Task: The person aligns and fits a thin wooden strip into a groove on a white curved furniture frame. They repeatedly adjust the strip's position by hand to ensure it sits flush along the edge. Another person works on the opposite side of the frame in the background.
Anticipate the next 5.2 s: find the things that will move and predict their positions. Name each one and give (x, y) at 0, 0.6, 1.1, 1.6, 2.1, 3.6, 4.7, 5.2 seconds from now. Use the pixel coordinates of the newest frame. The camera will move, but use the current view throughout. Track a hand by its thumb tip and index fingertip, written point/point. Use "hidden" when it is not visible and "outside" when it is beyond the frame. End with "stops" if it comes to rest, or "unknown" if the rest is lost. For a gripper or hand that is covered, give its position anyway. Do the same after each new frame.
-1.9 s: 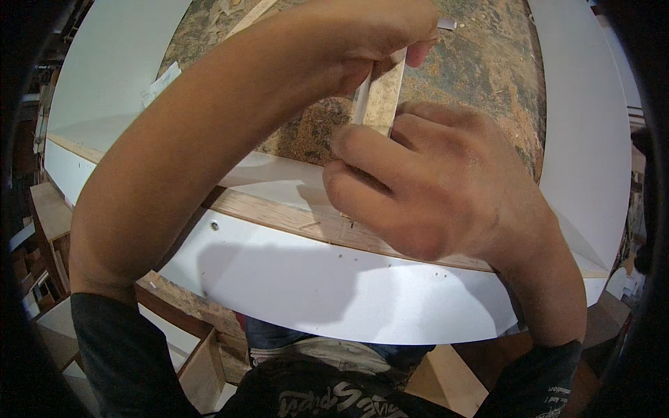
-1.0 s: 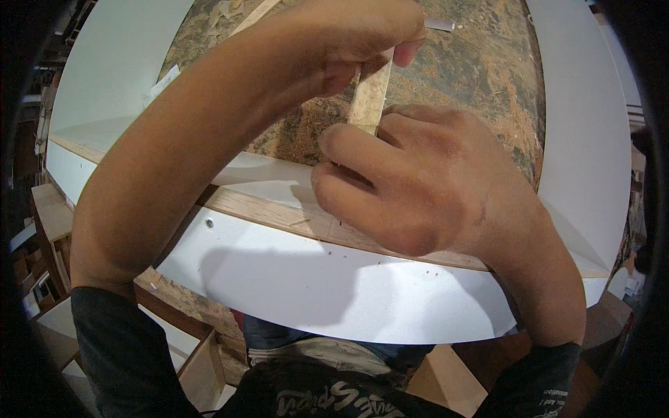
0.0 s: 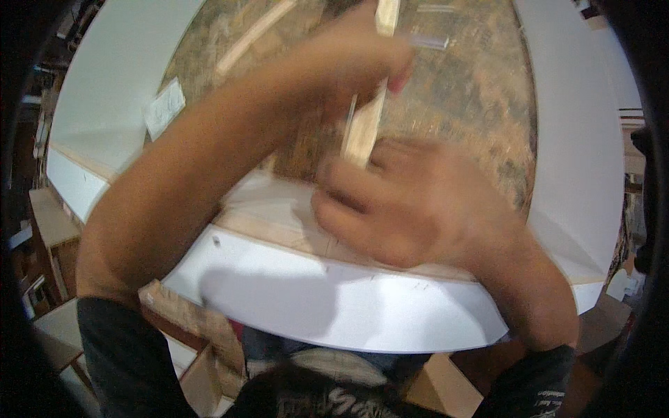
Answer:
long white divider panel with wooden edge: (388, 13) outside outside outside outside outside (381, 22) outside
left hand: (397, 91)/(404, 47) (383, 90)/(387, 30) (383, 90)/(384, 28) (381, 93)/(384, 28) (380, 94)/(386, 28) (386, 95)/(389, 29) (394, 92)/(394, 51) (394, 92)/(392, 33)
right hand: (358, 218)/(351, 206) (346, 206)/(329, 193) (346, 208)/(328, 192) (345, 207)/(330, 193) (347, 208)/(329, 193) (346, 211)/(333, 197) (357, 206)/(343, 201) (348, 221)/(347, 209)

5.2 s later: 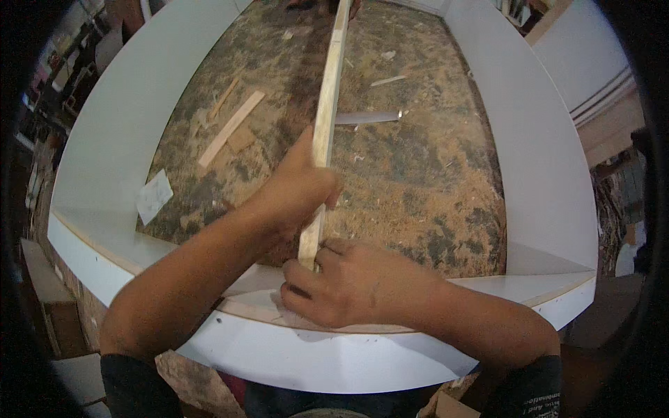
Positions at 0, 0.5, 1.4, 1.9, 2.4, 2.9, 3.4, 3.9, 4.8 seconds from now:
right hand: (313, 296)/(310, 288) (308, 291)/(300, 283) stops

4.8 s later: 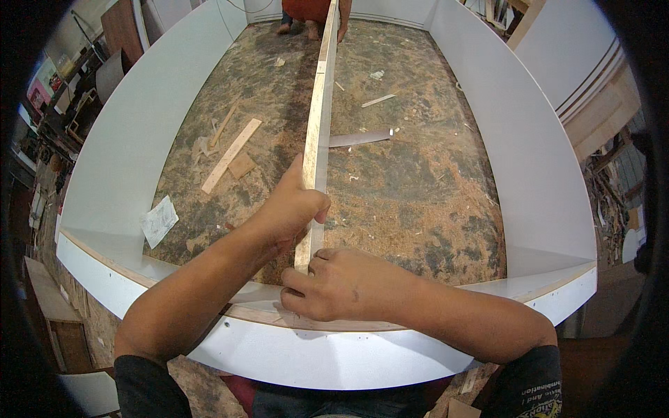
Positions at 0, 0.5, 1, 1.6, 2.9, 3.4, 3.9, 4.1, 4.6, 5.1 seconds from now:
long white divider panel with wooden edge: (317, 104) (316, 105) (315, 107) (316, 110) (315, 101) (308, 109) (322, 239) (322, 240) (308, 106) (321, 99)
left hand: (324, 208)/(324, 156) (325, 210)/(323, 156) (324, 207)/(323, 159) (326, 211)/(326, 162) (339, 193)/(320, 151) (345, 187)/(321, 149) (338, 195)/(338, 167) (338, 202)/(335, 177) (349, 185)/(325, 146) (342, 189)/(329, 145)
right hand: (313, 300)/(300, 290) (312, 300)/(300, 292) (313, 299)/(300, 291) (313, 301)/(300, 294) (297, 283)/(339, 279) (300, 274)/(330, 284) (303, 280)/(342, 292) (303, 280)/(341, 292) (311, 279)/(333, 280) (292, 270)/(305, 226)

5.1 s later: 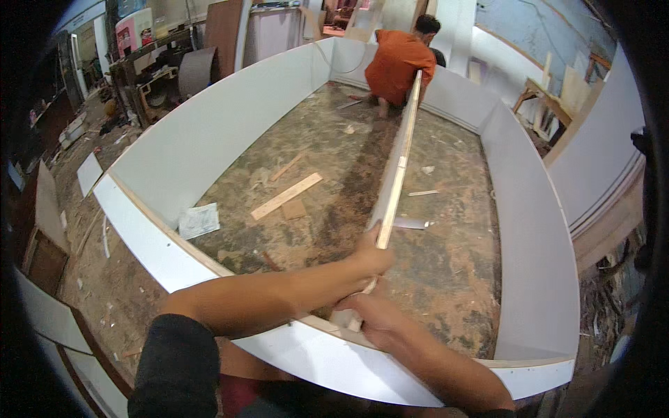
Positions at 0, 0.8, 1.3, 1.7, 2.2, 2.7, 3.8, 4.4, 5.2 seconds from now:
long white divider panel with wooden edge: (395, 186) (399, 191) (388, 220) (389, 225) (383, 171) (384, 167) (388, 180) (381, 188) (387, 197)
left hand: (387, 257)/(385, 222) (381, 258)/(384, 230) (387, 267)/(384, 257) (393, 265)/(390, 252) (407, 243)/(386, 223) (414, 231)/(395, 224) (410, 226)/(395, 218) (383, 254)/(375, 224) (383, 256)/(387, 231)
right hand: (334, 304)/(350, 276) (322, 298)/(363, 265) (339, 304)/(360, 273) (344, 304)/(360, 268) (357, 304)/(359, 257) (362, 301)/(358, 269) (357, 296)/(353, 263) (336, 306)/(351, 268) (332, 306)/(356, 260)

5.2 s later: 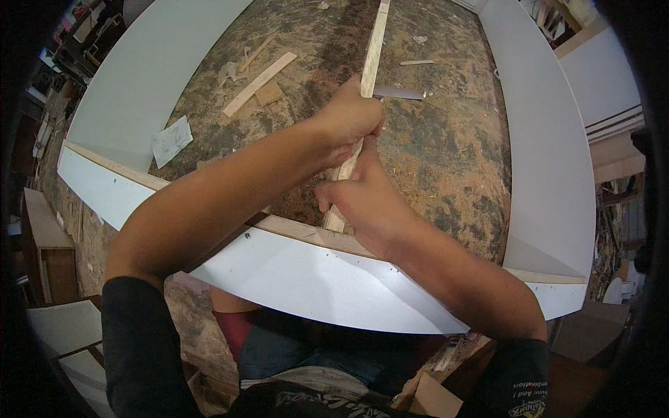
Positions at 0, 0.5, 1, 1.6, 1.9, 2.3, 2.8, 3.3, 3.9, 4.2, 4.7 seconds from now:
long white divider panel with wooden edge: (375, 44) (377, 40) (381, 38) (376, 61) (380, 45) (381, 38) stops
right hand: (319, 196)/(345, 130) (314, 196)/(347, 135) (314, 191)/(351, 129) (317, 191)/(362, 132) (320, 196)/(360, 137) (314, 192)/(360, 137) (313, 191)/(357, 135) (314, 192)/(359, 138) (314, 191)/(360, 137) (314, 193)/(360, 136) (317, 192)/(358, 130)

